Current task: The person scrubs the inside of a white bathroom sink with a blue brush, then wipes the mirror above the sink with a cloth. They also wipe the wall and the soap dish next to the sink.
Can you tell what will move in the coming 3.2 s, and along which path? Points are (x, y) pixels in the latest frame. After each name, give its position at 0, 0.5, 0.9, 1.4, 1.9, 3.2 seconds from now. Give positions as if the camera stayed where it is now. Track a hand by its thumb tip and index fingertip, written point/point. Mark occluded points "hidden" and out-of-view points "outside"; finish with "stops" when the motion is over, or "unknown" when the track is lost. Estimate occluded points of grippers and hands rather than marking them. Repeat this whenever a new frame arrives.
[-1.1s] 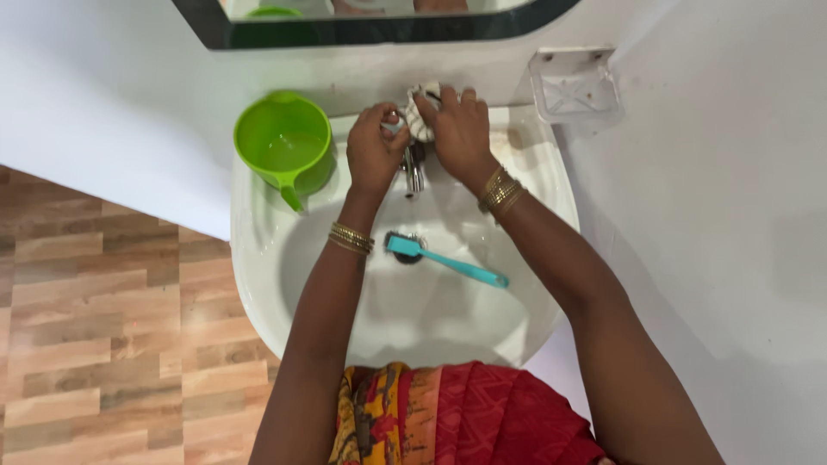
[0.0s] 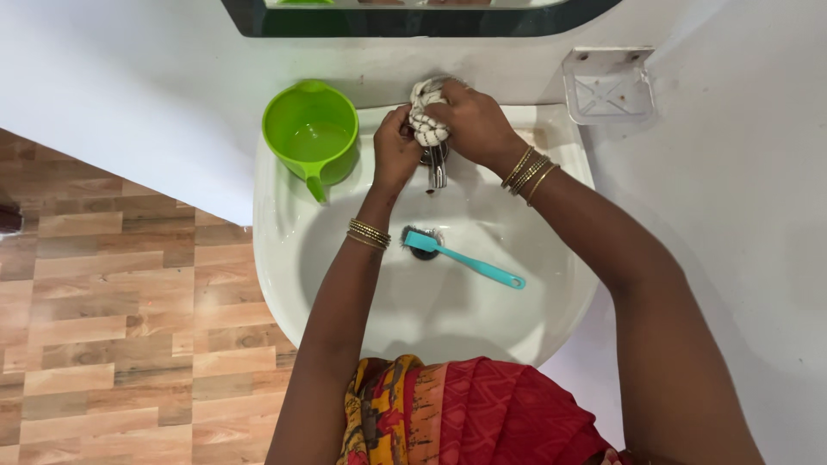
white checked cloth: (429, 112) (443, 111) (438, 110) (451, 129) (450, 135) (442, 162)
left hand: (429, 133)/(423, 107) (416, 107)/(422, 94) (417, 112)/(426, 92) (431, 121)/(427, 92) (425, 126)/(433, 109) (423, 128)/(429, 112)
right hand: (440, 131)/(428, 113) (450, 130)/(451, 121) (438, 126)/(432, 109) (452, 129)/(465, 127) (451, 121)/(441, 101) (441, 167)/(432, 160)

